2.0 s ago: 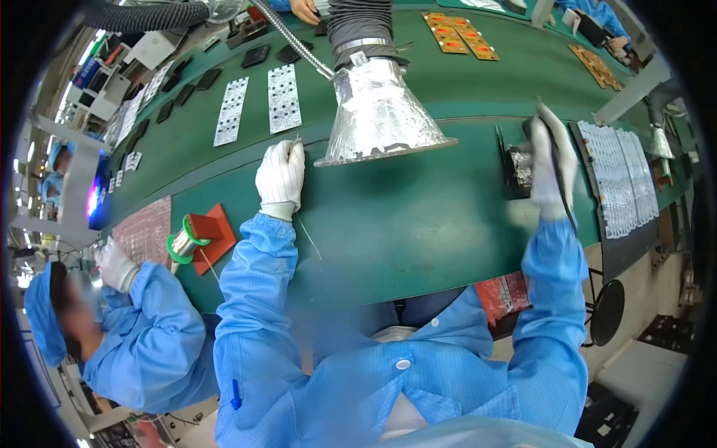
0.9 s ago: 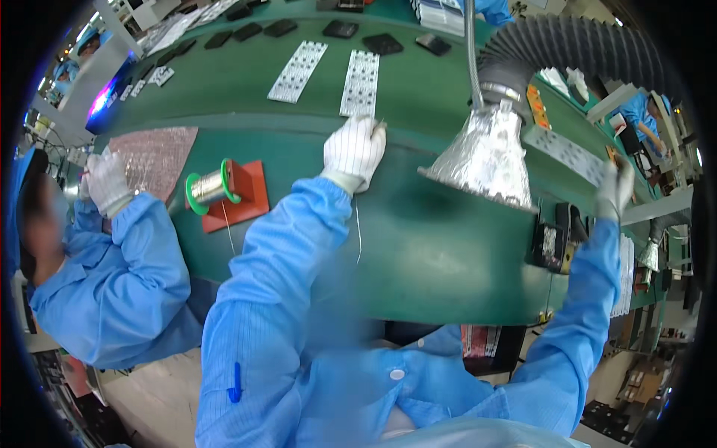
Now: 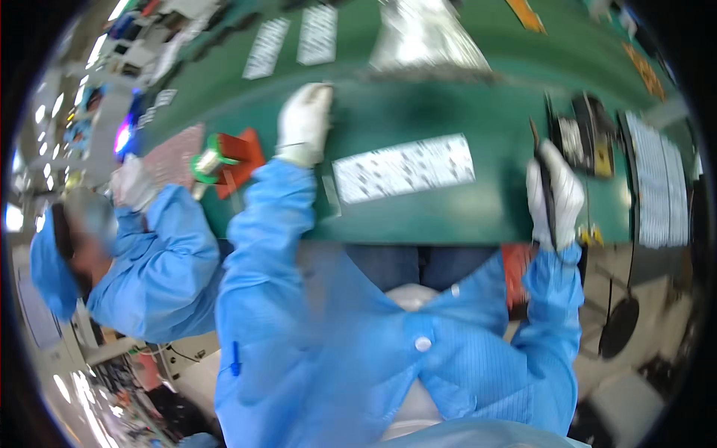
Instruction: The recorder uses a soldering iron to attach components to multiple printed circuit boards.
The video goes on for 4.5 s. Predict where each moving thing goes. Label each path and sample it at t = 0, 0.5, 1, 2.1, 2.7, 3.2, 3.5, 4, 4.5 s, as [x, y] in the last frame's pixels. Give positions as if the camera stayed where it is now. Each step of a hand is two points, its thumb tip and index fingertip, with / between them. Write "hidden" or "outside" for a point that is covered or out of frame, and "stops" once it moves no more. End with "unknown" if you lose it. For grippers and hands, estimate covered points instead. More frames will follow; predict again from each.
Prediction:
soldering iron: [543, 174] [591, 182] [547, 161] [517, 227] [553, 201] [553, 172] [531, 174] stops
solder wire strand: [333, 199] [263, 228] [279, 201] [280, 221] [272, 215] [263, 231] [267, 232] [271, 223] [270, 227]
white and orange circuit board: [403, 169] [407, 170] [417, 174] [421, 174] [421, 174] [421, 174] [423, 175] [467, 177] [470, 178]
left hand: [329, 90]/[334, 92] [412, 182]/[403, 163] [453, 200]/[454, 183] [451, 204]/[453, 196] [423, 203]/[425, 193] [388, 201]/[390, 195] [369, 192]/[371, 186] [405, 189]/[406, 185] [401, 175]/[399, 173]
right hand: [536, 164]/[544, 145] [587, 182]/[593, 176] [550, 164]/[553, 153] [518, 233]/[524, 221] [561, 203]/[561, 190] [558, 175]/[557, 164] [540, 182]/[539, 169] stops

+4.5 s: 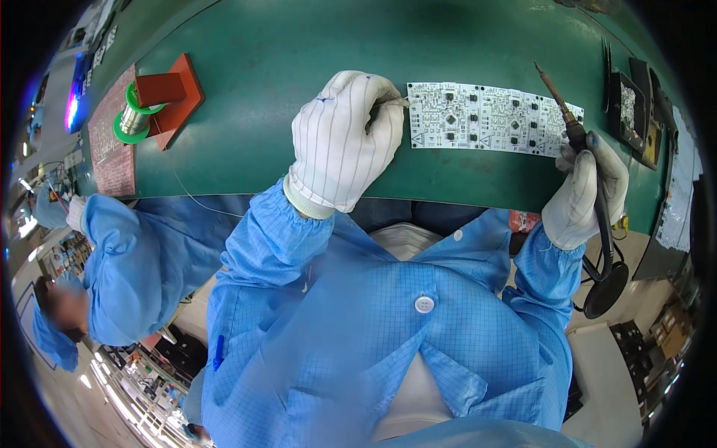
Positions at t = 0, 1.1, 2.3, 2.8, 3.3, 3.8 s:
soldering iron: [579, 139] [499, 203] [495, 197] [611, 181] [601, 173] [597, 144]
solder wire strand: [199, 203] [195, 207] [197, 207] [196, 216] [199, 215] [172, 243]
white and orange circuit board: [496, 118] [496, 118] [496, 118] [496, 118] [503, 124] [466, 123]
left hand: [390, 102]/[387, 99] [409, 157]/[408, 145] [403, 146]/[405, 146] [378, 135]/[374, 129] [402, 121]/[375, 106] [345, 158]/[286, 148]
right hand: [588, 156]/[589, 135] [504, 213]/[509, 195] [503, 205]/[504, 188] [618, 193]/[624, 176] [597, 143]/[603, 130] [572, 142]/[588, 121]

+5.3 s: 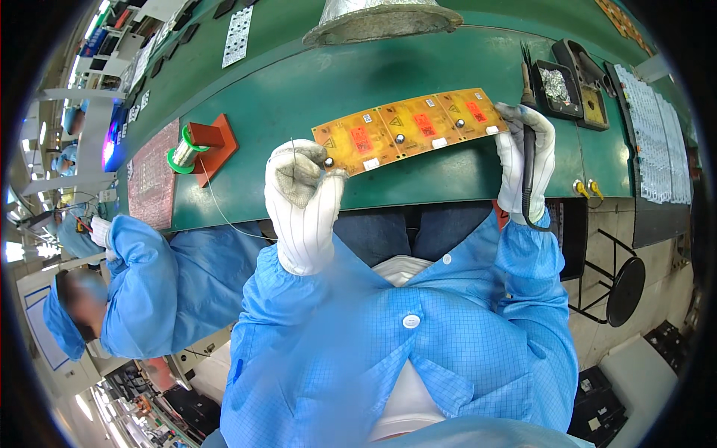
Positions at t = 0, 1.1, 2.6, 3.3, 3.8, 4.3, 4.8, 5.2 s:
soldering iron: [529, 118] [501, 125] [498, 122] [495, 130] [506, 128] [498, 118] stops
solder wire strand: [224, 216] [234, 141] [330, 141] [329, 138] [343, 135] [338, 136] [344, 132] [349, 133]
white and orange circuit board: [409, 129] [333, 149] [272, 21] [265, 24] [278, 22] [281, 28] [269, 20] [269, 20]
left hand: [340, 176]/[308, 167] [251, 157]/[251, 154] [268, 54]/[265, 59] [257, 61]/[255, 64] [274, 55]/[272, 57] [276, 51]/[267, 57] [295, 48]/[275, 51] [295, 49]/[278, 52]
right hand: [499, 132]/[518, 108] [482, 131]/[485, 120] [478, 126]/[483, 115] [475, 130]/[479, 117] [488, 129]/[491, 116] [482, 120]/[486, 112] stops

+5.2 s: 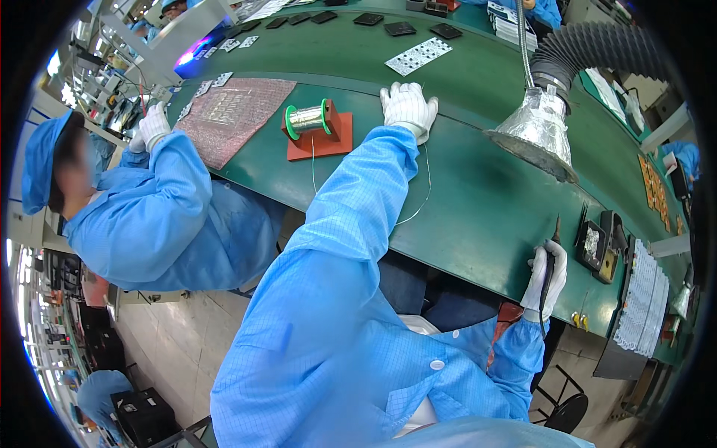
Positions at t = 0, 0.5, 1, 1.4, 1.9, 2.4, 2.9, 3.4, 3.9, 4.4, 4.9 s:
soldering iron: [552, 252] [551, 256] [592, 253] [590, 258] [598, 183] hidden hidden hidden hidden [571, 290] [571, 246]
solder wire strand: [428, 196] [430, 190] [390, 191] [295, 195] [289, 191] [291, 208] [293, 201] [298, 205] [292, 194] [286, 181] [290, 179]
white and orange circuit board: hidden hidden hidden hidden [525, 75] [526, 78] [544, 78] [554, 88] [559, 125] [557, 224] [513, 223]
left hand: [432, 101]/[415, 92] [428, 97]/[414, 89] [417, 118]/[418, 140] [465, 135]/[457, 139] [473, 135]/[463, 138] [471, 136]/[462, 141] [479, 136]/[467, 140] [478, 138]/[468, 142] [474, 136]/[468, 143] [474, 132]/[462, 135] [472, 125]/[460, 129]
right hand: [542, 249]/[546, 242] [542, 250]/[546, 241] [586, 244]/[598, 239] [586, 255]/[593, 252] [589, 166]/[593, 160] [531, 105]/[542, 93] [560, 109]/[564, 96] [589, 112]/[595, 102] [619, 153]/[629, 144] [561, 282]/[585, 269] [562, 238]/[573, 228]

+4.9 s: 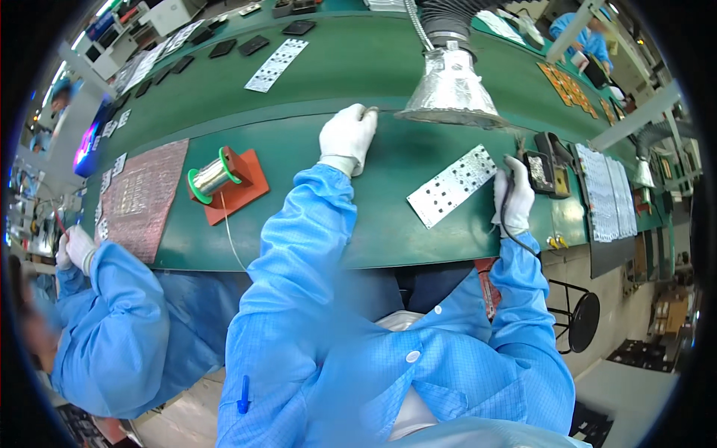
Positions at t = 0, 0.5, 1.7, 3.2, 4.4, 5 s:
soldering iron: [513, 174] [501, 169] [505, 181] [495, 183] [491, 165] [496, 167]
solder wire strand: [231, 241] [232, 243] [224, 258] [199, 266] [219, 238] [219, 243]
white and orange circuit board: [453, 186] [451, 185] [438, 204] [404, 212] [414, 180] [421, 187]
left hand: [374, 110]/[364, 119] [374, 114]/[364, 123] [364, 117]/[354, 127] [336, 115]/[327, 126] [357, 107]/[349, 116] [360, 106]/[350, 116]
right hand: [502, 171]/[508, 157] [494, 172]/[498, 158] [497, 180]/[500, 163] [486, 183]/[490, 164] [481, 164]/[484, 150] [485, 169]/[489, 154]

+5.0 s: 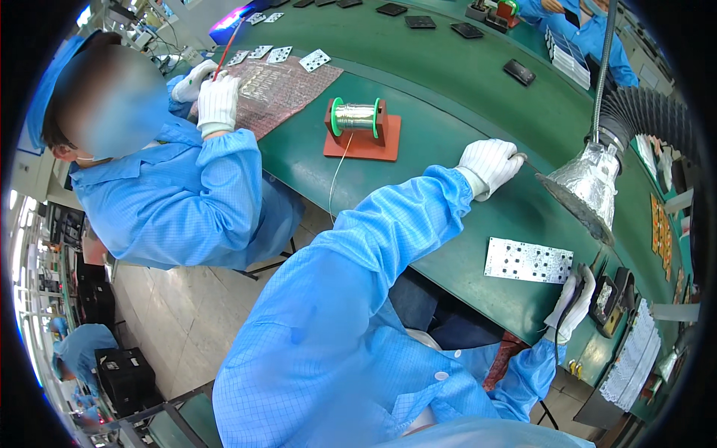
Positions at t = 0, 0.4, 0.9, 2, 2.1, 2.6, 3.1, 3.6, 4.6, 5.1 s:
soldering iron: [581, 282] [579, 287] [579, 287] [571, 285] [576, 289] [597, 290] [601, 293] [603, 292] [596, 293] [595, 294]
solder wire strand: [333, 185] [331, 189] [330, 182] [337, 177] [338, 179] [342, 183] [357, 186] [358, 186] [343, 184] [346, 184]
white and orange circuit board: [529, 262] [528, 263] [524, 266] [519, 262] [521, 262] [540, 267] stops
right hand: [573, 278]/[583, 267] [574, 278]/[583, 268] [571, 282]/[580, 271] [559, 284]/[573, 272] [558, 287]/[575, 275] [596, 293]/[597, 280] [589, 297]/[602, 285] [591, 299]/[605, 285] [592, 297]/[606, 286] [591, 293]/[602, 281]

